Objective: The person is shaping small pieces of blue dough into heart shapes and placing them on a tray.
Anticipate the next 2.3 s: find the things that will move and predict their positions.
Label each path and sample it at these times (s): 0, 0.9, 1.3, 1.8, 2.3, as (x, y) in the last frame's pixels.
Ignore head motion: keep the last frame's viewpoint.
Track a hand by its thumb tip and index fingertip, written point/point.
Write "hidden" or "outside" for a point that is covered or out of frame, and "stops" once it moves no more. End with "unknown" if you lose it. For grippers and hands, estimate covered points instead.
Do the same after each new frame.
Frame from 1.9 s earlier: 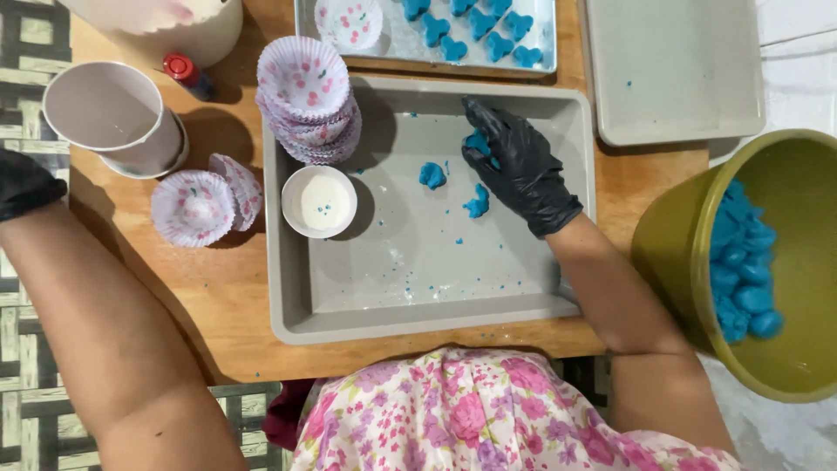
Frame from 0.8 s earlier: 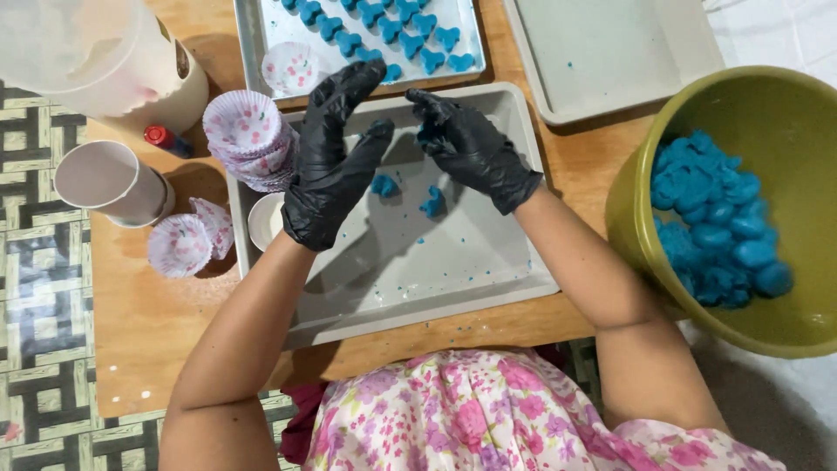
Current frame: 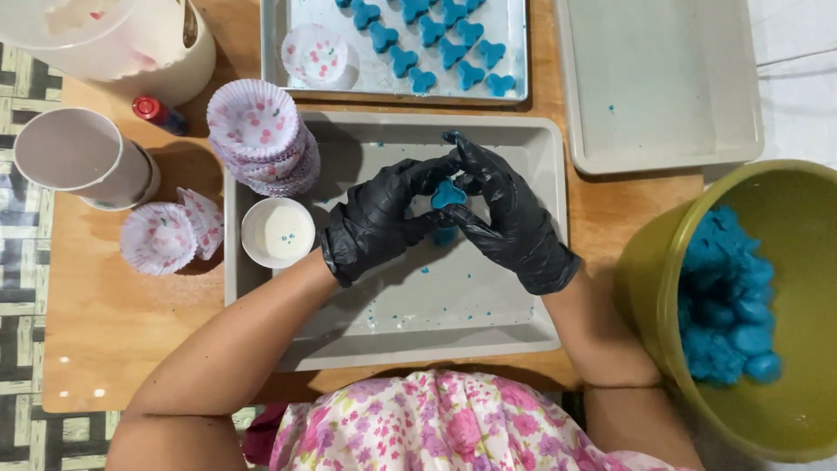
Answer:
molded blue dough shape: (447, 196) hidden hidden hidden (462, 182)
left hand: (454, 218)/(454, 159) (471, 223)/(480, 183) (473, 225)/(482, 189) (472, 228)/(477, 187) (446, 206)/(451, 147)
right hand: (447, 204)/(462, 137) (458, 209)/(467, 137) (452, 219)/(456, 149) (454, 217)/(452, 149) (465, 181)/(467, 128)

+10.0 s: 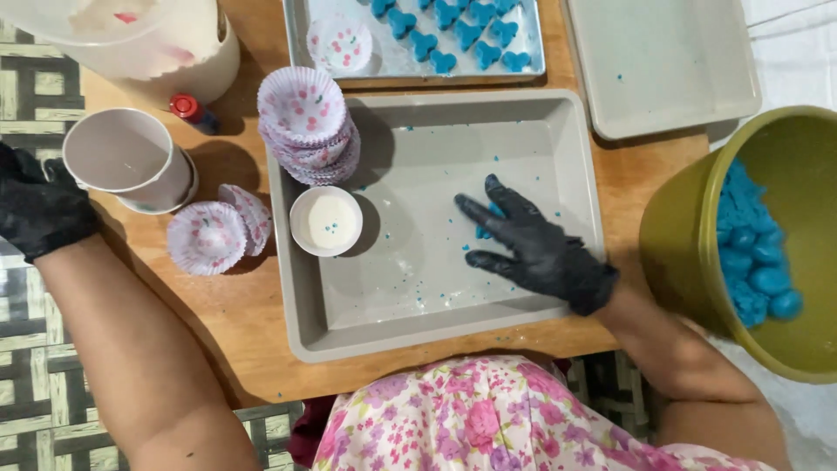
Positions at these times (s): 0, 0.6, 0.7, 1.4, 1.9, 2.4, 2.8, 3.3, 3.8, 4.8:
rough blue dough lump: (494, 212) (538, 168) (531, 156) (505, 187) (495, 157) (493, 169) (488, 167) (491, 170) (495, 171) (513, 153)
left hand: outside outside outside outside outside outside (10, 131)/(17, 146) (5, 147)/(8, 139) (19, 147)/(30, 172) (14, 147)/(26, 172)
right hand: (472, 251)/(462, 199) (518, 186)/(493, 156) (506, 176)/(485, 158) (485, 157)/(487, 183) (522, 144)/(504, 110) (482, 192)/(485, 172) (480, 185)/(478, 162) (497, 175)/(479, 176) (496, 188)/(487, 153) (517, 157)/(513, 164)

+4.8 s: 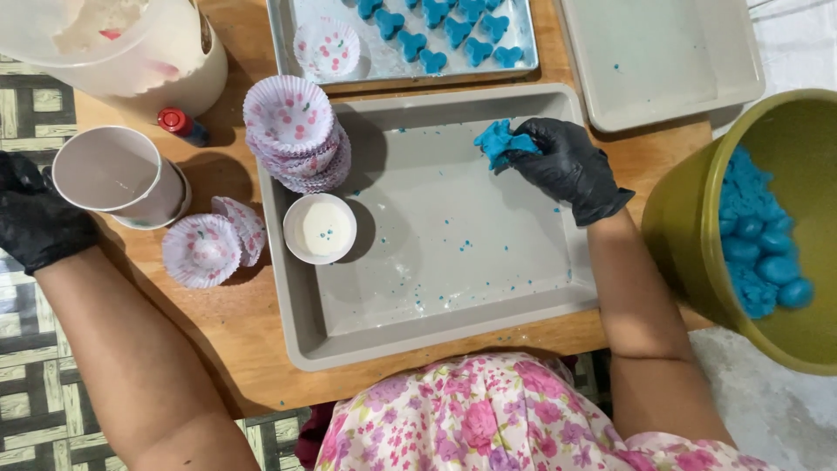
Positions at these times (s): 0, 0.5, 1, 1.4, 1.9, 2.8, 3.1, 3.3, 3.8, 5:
small blue dough ball: (524, 143) (541, 120) (544, 126) (552, 130) (527, 110) (549, 139) (534, 104) (523, 105) (537, 120) (538, 128)
left hand: (5, 160)/(19, 185) (5, 161)/(14, 185) (3, 158)/(10, 180) outside outside outside outside outside outside outside
right hand: (503, 147)/(500, 154) (530, 112)/(523, 103) (516, 115)/(507, 112) (553, 85)/(525, 133) (520, 112)/(525, 69) (537, 110)/(514, 134) (533, 101)/(520, 84) (501, 113)/(515, 74) (528, 100)/(537, 103) (538, 99)/(513, 115)

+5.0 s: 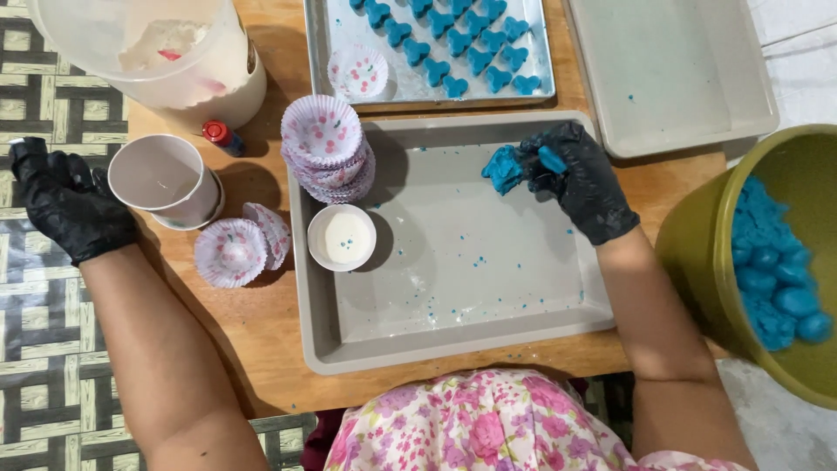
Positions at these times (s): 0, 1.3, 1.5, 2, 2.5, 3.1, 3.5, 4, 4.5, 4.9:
small blue dough ball: (551, 160) (562, 147) (536, 164) (469, 209) (441, 226) (449, 230) (455, 230) (447, 236) stops
right hand: (551, 133)/(527, 146) (542, 145)/(542, 136) (538, 147)/(528, 149) (471, 218)/(451, 194) (449, 238)/(427, 204) (445, 241)/(432, 207) (454, 261)/(444, 189) (450, 273)/(434, 212) (457, 275)/(437, 216) (440, 293)/(427, 225)

